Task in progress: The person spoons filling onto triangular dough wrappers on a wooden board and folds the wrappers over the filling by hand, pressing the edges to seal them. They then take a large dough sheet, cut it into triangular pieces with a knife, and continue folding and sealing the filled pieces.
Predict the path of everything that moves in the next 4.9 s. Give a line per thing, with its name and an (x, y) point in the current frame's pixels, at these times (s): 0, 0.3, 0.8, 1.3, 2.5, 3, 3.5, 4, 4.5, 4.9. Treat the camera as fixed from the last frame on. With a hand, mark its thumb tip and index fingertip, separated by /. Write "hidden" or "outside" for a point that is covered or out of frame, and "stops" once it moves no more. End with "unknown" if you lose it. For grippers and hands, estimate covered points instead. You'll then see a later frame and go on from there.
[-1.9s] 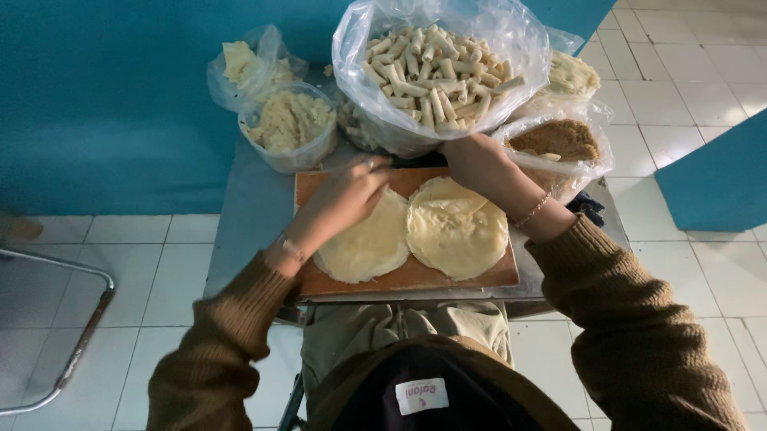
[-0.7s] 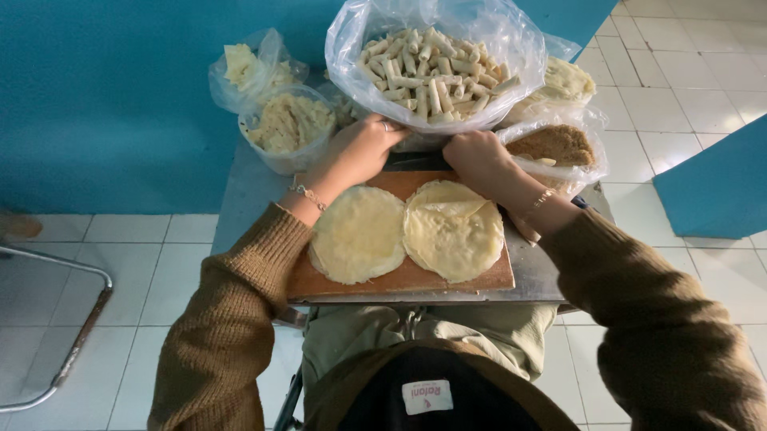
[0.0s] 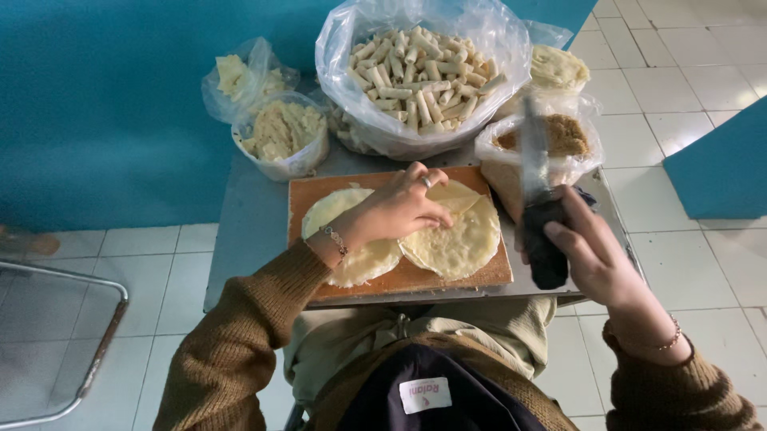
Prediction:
black-handled kitchen knife: (538, 198) (494, 222) (482, 229) (470, 231) (451, 217) (454, 220) (462, 225) (489, 255) (492, 260) (530, 301)
left hand: (440, 229)/(452, 221) (409, 190)/(420, 163) (415, 224)/(421, 202) (419, 203)/(442, 177) (417, 200)/(477, 175) (425, 207)/(497, 193) (430, 209)/(505, 188) (431, 209)/(502, 189) (432, 202)/(498, 194) (426, 197)/(427, 174)
right hand: (548, 226)/(530, 206) (505, 252)/(501, 208) (488, 256)/(486, 208) (484, 264)/(473, 217) (462, 244)/(458, 207) (462, 244)/(458, 207) (476, 257)/(470, 216) (500, 285)/(495, 245) (512, 305)/(506, 257) (550, 336)/(540, 285)

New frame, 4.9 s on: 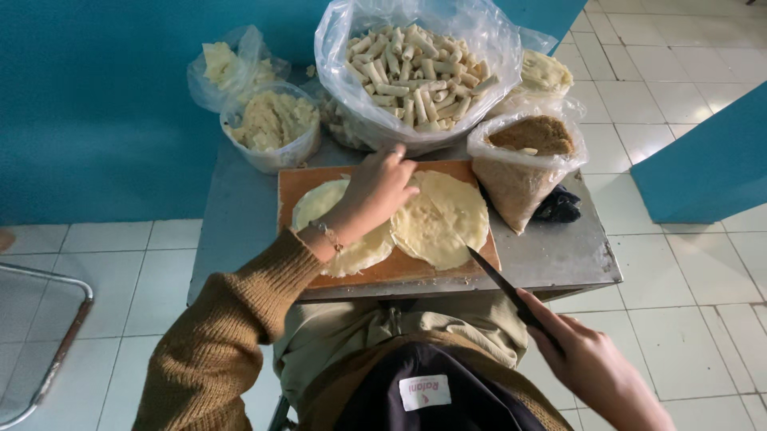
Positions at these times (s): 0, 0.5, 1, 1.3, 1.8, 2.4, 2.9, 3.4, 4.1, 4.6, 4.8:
black-handled kitchen knife: (513, 297) (432, 151) (418, 155) (418, 157) (420, 159) (447, 157) (556, 169) (373, 230) (361, 214) stops
pale yellow dough sheet stack, wrinkled: (440, 219) (433, 224) (420, 228) (415, 230) (418, 235) (424, 265) (454, 206) stops
left hand: (413, 195)/(414, 172) (419, 188)/(409, 180) (402, 194)/(401, 168) (392, 203)/(390, 179) (392, 217)/(389, 192) (420, 224)/(411, 206) (406, 170)/(409, 163) (317, 232)/(291, 222) (319, 209)/(331, 176) (329, 221)/(358, 202) (334, 221)/(375, 195)
right hand: (532, 331)/(522, 281) (452, 185)/(447, 168) (438, 181)/(431, 164) (436, 182)/(430, 165) (435, 185)/(431, 164) (462, 187)/(455, 175) (560, 202)/(560, 174) (390, 264)/(379, 211) (380, 244)/(368, 206) (380, 247)/(369, 211) (380, 251)/(370, 215)

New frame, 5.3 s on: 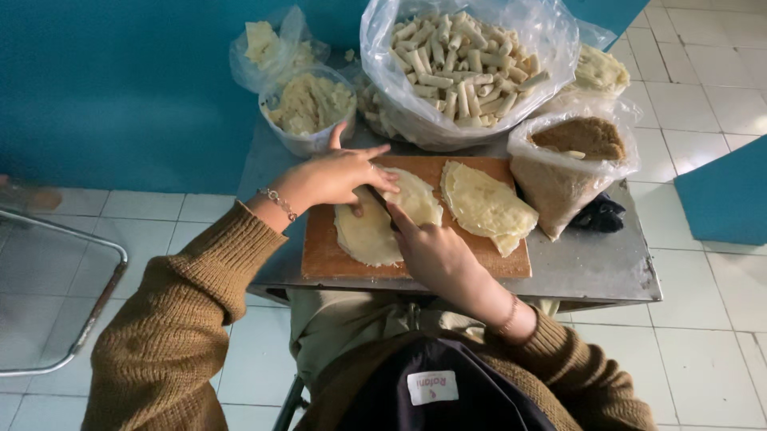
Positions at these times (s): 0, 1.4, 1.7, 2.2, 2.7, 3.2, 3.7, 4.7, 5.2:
black-handled kitchen knife: (383, 206) (400, 220) (405, 229) (407, 237) (411, 241) (458, 286) (498, 248) (411, 126) (433, 139)
pale yellow dough sheet stack, smooth: (383, 218) (383, 218) (383, 218) (383, 218) (383, 218) (383, 218) (385, 218) (422, 212) (404, 203)
left hand: (356, 217)/(395, 193) (357, 210)/(398, 193) (356, 213)/(396, 193) (372, 226)/(417, 197) (372, 234)/(420, 212) (360, 202)/(368, 157) (366, 195)/(357, 185) (388, 182)/(387, 166) (384, 160)/(377, 160)
right hand: (398, 239)/(394, 202) (414, 255)/(409, 217) (421, 270)/(417, 229) (427, 279)/(421, 239) (437, 289)/(426, 245) (481, 328)/(469, 275) (518, 277)/(504, 233) (415, 215)/(432, 201) (427, 203)/(433, 194)

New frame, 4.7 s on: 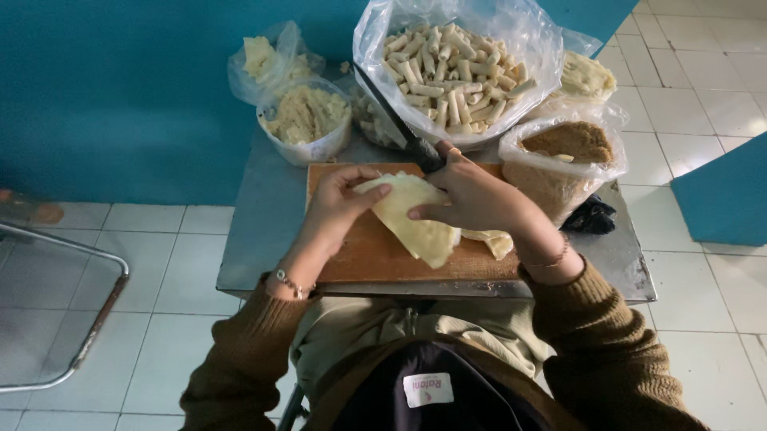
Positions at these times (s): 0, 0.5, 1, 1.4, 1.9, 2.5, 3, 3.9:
black-handled kitchen knife: (406, 134) (428, 146) (432, 150) (443, 168) (495, 168) (510, 156) (508, 163) (382, 240)
pale yellow dough sheet stack, smooth: (413, 215) (400, 209) (402, 210) (400, 208) (400, 211) (379, 212) (371, 218) (370, 219)
left hand: (384, 189)/(383, 174) (381, 168)/(374, 169) (380, 173)/(369, 172) (385, 177)/(375, 163) (396, 198)/(389, 170) (357, 210)/(343, 192) (354, 256)/(335, 183) (336, 221)/(337, 191)
right hand: (412, 221)/(428, 207) (424, 209)/(429, 200) (423, 207)/(432, 198) (421, 231)/(429, 206) (457, 233)/(462, 207) (465, 231)/(471, 203) (468, 238)/(466, 210) (396, 299)/(394, 242)

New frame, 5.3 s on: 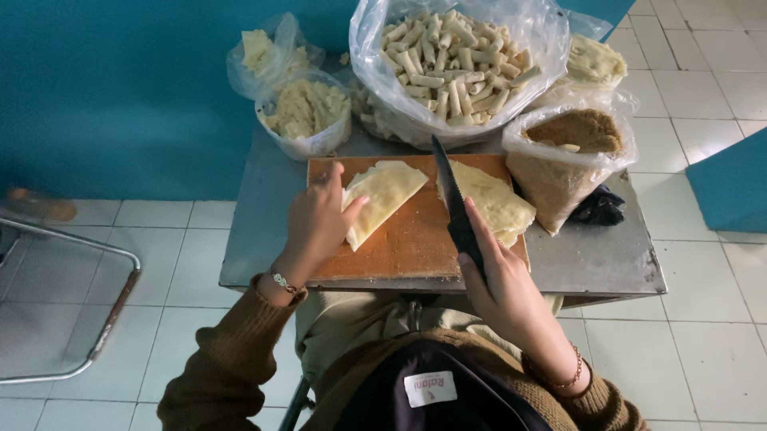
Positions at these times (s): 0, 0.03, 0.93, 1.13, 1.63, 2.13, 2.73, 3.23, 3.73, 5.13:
black-handled kitchen knife: (457, 213) (459, 214) (407, 211) (400, 210) (397, 213) (393, 212) (386, 204) (397, 212) (407, 221) (393, 202)
left hand: (369, 203)/(346, 171) (372, 205)/(347, 168) (366, 209)/(354, 163) (353, 196)/(365, 161) (359, 214)/(389, 194) (357, 216)/(398, 190) (359, 223)/(397, 190) (354, 221)/(393, 191) (355, 224)/(396, 190) (359, 213)/(401, 187)
right hand: (466, 261)/(473, 198) (467, 260)/(475, 198) (428, 257)/(422, 201) (420, 241)/(408, 199) (416, 242)/(403, 206) (416, 248)/(401, 210) (407, 238)/(396, 202) (411, 247)/(401, 207) (427, 257)/(420, 217) (410, 233)/(399, 199)

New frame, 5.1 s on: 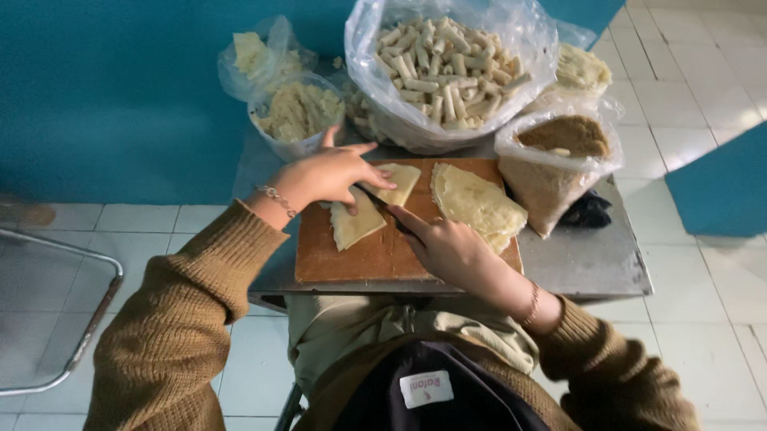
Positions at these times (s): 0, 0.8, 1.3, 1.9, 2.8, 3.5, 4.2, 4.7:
black-handled kitchen knife: (385, 206) (376, 205) (388, 216) (473, 267) (475, 270) (584, 237) (579, 231) (400, 254)
pale yellow dough sheet stack, wrinkled: (478, 204) (478, 204) (478, 204) (478, 204) (478, 204) (477, 212) (469, 204) (361, 243)
pale yellow dough sheet stack, smooth: (370, 205) (370, 204) (372, 201) (380, 186) (393, 185) (381, 178) stops
left hand: (351, 217)/(392, 191) (348, 206)/(393, 178) (362, 214)/(338, 196) (382, 189)/(384, 162) (407, 188)/(408, 166) (455, 212)/(458, 165) (450, 194)/(447, 188) (328, 244)/(314, 242)
right hand: (402, 237)/(391, 202) (393, 236)/(385, 200) (406, 248)/(397, 207) (493, 295)/(474, 251) (491, 295)/(475, 252) (607, 278)/(603, 226) (598, 272)/(600, 222) (422, 293)/(409, 237)

